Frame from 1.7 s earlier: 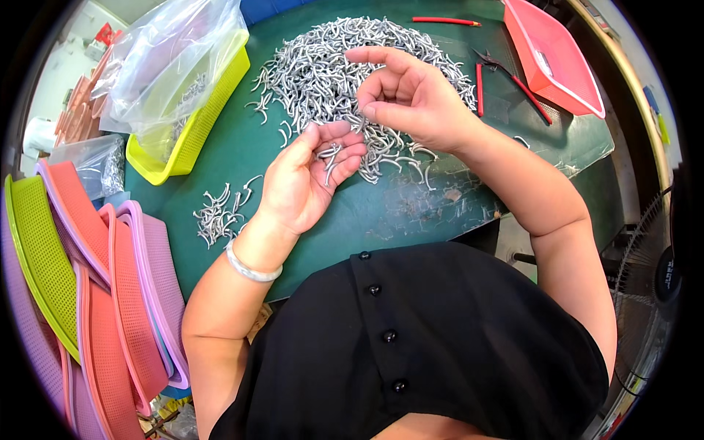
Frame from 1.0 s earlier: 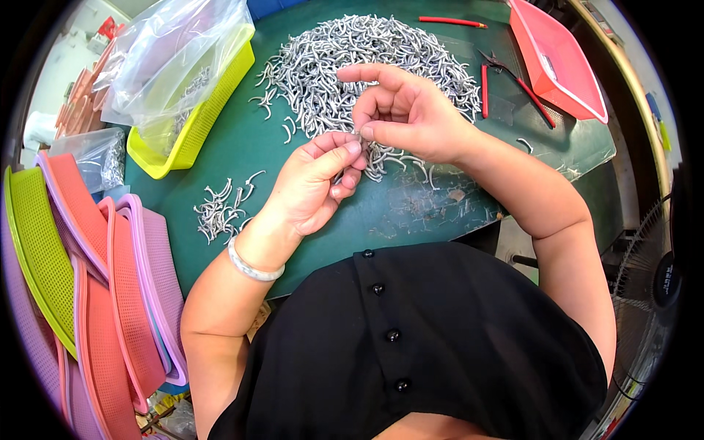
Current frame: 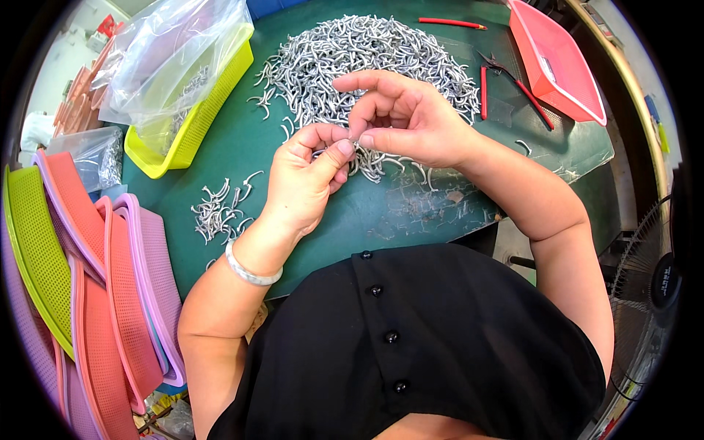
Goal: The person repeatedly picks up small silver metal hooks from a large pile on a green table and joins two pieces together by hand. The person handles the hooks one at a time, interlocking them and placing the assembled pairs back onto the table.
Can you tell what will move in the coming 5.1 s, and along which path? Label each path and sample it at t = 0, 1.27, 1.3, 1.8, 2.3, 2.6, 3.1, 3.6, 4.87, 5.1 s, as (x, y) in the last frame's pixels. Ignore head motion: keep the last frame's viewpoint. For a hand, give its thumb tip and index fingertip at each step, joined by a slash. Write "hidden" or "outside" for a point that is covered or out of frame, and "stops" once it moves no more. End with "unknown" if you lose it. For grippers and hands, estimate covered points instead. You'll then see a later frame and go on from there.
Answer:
left hand: (350, 142)/(349, 137) (353, 149)/(360, 153) (353, 149)/(360, 154) (347, 139)/(358, 151) (339, 149)/(348, 145) (349, 152)/(353, 147) (356, 149)/(354, 147) (348, 144)/(347, 140) (142, 34)/(144, 35) (143, 9)/(143, 10)
right hand: (367, 139)/(336, 89) (371, 134)/(341, 80) (371, 135)/(341, 80) (369, 139)/(336, 91) (402, 143)/(359, 125) (392, 138)/(352, 114) (379, 145)/(337, 100) (387, 143)/(342, 115) (360, 144)/(321, 129) (362, 142)/(322, 124)

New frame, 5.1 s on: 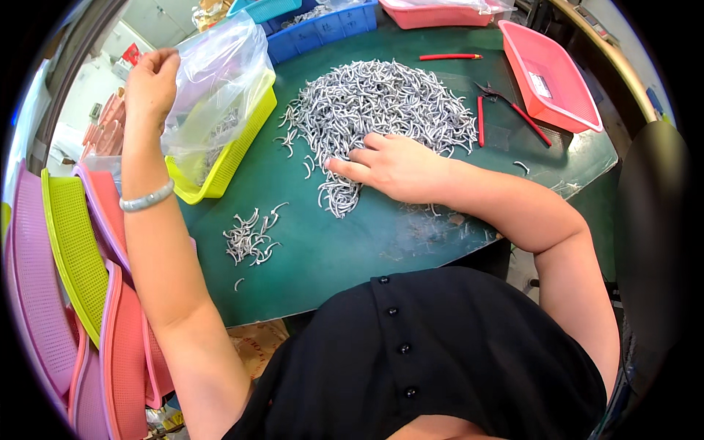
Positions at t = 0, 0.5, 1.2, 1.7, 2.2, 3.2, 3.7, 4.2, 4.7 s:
handful of silver metal hooks: hidden (376, 135) (385, 140) (390, 140) (394, 141) (389, 147) (392, 147) stops
curved silver metal hook: hidden hidden hidden hidden hidden hidden (372, 133) (375, 134) (346, 135)
left hand: (175, 54)/(175, 53) (314, 90)/(318, 91) (365, 139)/(365, 134) (355, 129)/(356, 127) (347, 122)/(347, 122) (369, 131)/(372, 130) (363, 134)/(366, 131) (364, 136)/(368, 134) (326, 131)/(335, 127)
right hand: (373, 176)/(337, 162) (379, 141)/(355, 116) (382, 115)/(368, 111) (384, 118)/(366, 113) (384, 121)/(366, 115) (381, 128)/(360, 121) (382, 129)/(365, 114) (383, 128)/(362, 117) (389, 134)/(362, 118)

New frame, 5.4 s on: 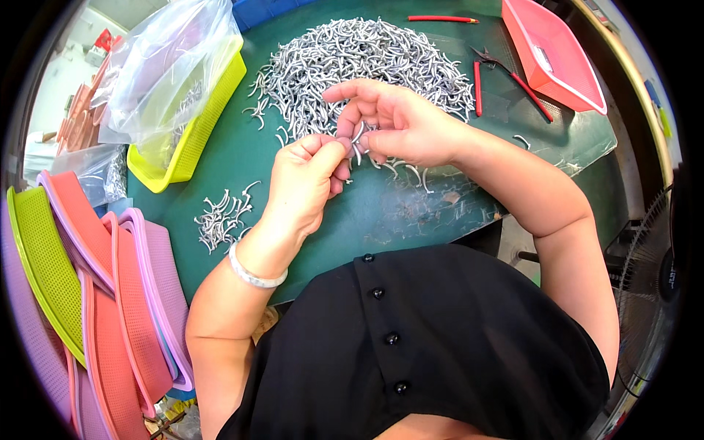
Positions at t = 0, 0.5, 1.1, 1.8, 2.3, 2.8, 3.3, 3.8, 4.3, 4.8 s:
handful of silver metal hooks: (362, 143) (384, 140) (403, 92) (423, 42) (445, 37) (383, 99) (381, 108) (379, 116) (377, 125) (376, 122)
left hand: (346, 140)/(350, 153) (338, 139)/(342, 148) (323, 141)/(346, 147) (486, 145)/(500, 137) (528, 119)/(535, 107) (348, 98)/(343, 88) (339, 115)/(335, 112) (332, 116)/(329, 111) (330, 119)/(332, 119) (351, 126)/(350, 132)
right hand: (372, 143)/(328, 102) (361, 129)/(335, 102) (360, 128)/(337, 95) (392, 32)/(378, 16) (417, 27)/(403, 11) (352, 83)/(334, 61) (350, 115)/(333, 81) (365, 124)/(340, 88) (374, 117)/(340, 83) (361, 99)/(341, 78)

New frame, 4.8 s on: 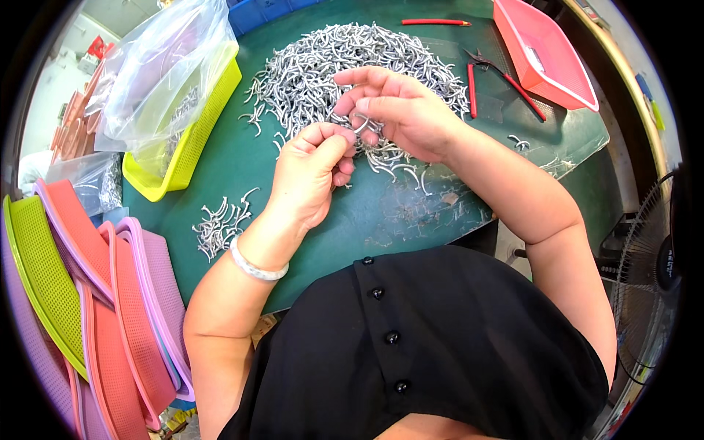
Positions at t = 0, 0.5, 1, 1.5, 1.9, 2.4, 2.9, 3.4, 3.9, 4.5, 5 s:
handful of silver metal hooks: (374, 126) (385, 127) (379, 128) (374, 128) (369, 129) (364, 137) (384, 144) (384, 145) (381, 143) (381, 139) hidden
left hand: (349, 131)/(348, 136) (336, 126)/(334, 129) (344, 130)/(337, 122) (339, 128)/(338, 126) (335, 131)/(333, 125) (353, 130)/(353, 121) (338, 123)/(335, 107) (345, 125)/(344, 112) (334, 120)/(334, 110) (319, 119)/(321, 119) (346, 121)/(345, 116)
right hand: (359, 104)/(338, 83) (358, 94)/(343, 98) (354, 122)/(344, 116) (359, 130)/(338, 112) (370, 142)/(329, 79) (362, 149)/(324, 81) (351, 129)/(333, 96) (352, 126)/(332, 101) (357, 117)/(334, 101) (359, 119)/(334, 97) (362, 142)/(330, 101)

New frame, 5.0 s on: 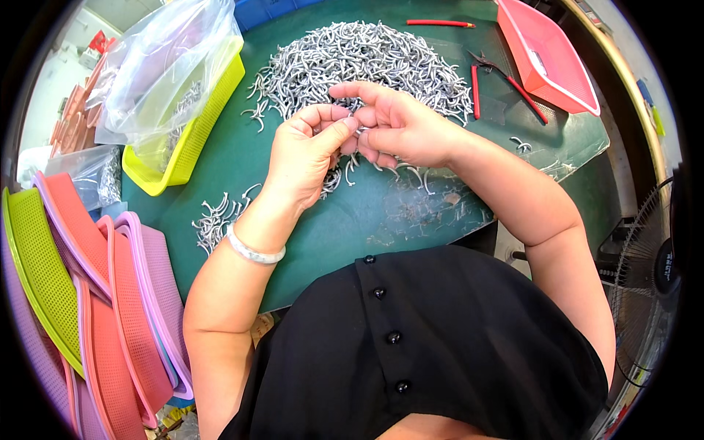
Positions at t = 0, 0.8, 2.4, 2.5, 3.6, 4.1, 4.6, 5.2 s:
small bunch of silver metal hooks: hidden hidden hidden hidden (314, 139) (332, 155) (331, 152) (327, 148)
left hand: (351, 118)/(350, 114) (337, 115)/(335, 110) (327, 117)/(329, 110) (327, 117)/(328, 110) (309, 122)/(308, 118) (343, 126)/(352, 118) (339, 122)/(352, 115) (330, 121)/(337, 124)
right hand: (367, 140)/(335, 99) (366, 136)/(337, 92) (366, 140)/(334, 75) (364, 140)/(333, 76) (364, 128)/(341, 60) (376, 116)/(347, 54) (383, 110)/(343, 78) (387, 123)/(360, 107)

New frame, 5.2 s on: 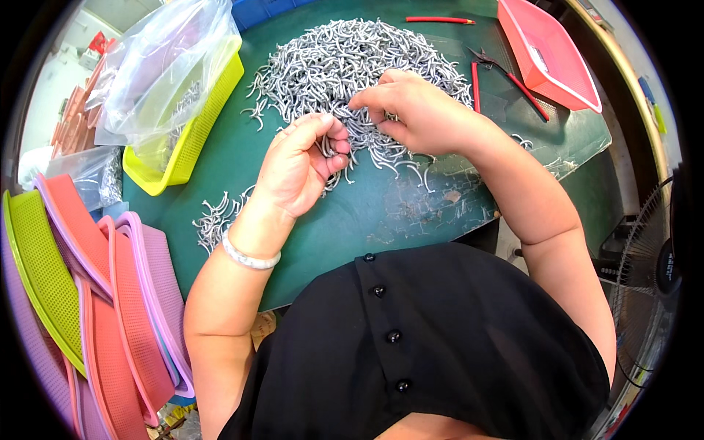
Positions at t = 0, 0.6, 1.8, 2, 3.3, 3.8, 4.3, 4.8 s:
small bunch of silver metal hooks: (326, 146) (336, 167) (334, 151) (337, 157) (336, 161) (334, 157) (332, 163) (328, 157)
left hand: (328, 120)/(336, 122) (357, 131)/(357, 129) (339, 124)/(347, 119) (350, 124)/(356, 130) (353, 129)/(354, 130) (343, 135)/(346, 121) (352, 126)/(350, 121) (345, 122)/(343, 119)
right hand: (386, 121)/(358, 105) (368, 116)/(345, 86) (369, 104)/(347, 66) (367, 115)/(341, 71) (380, 115)/(350, 95) (380, 116)/(346, 92) (375, 113)/(334, 75) (385, 124)/(344, 98)

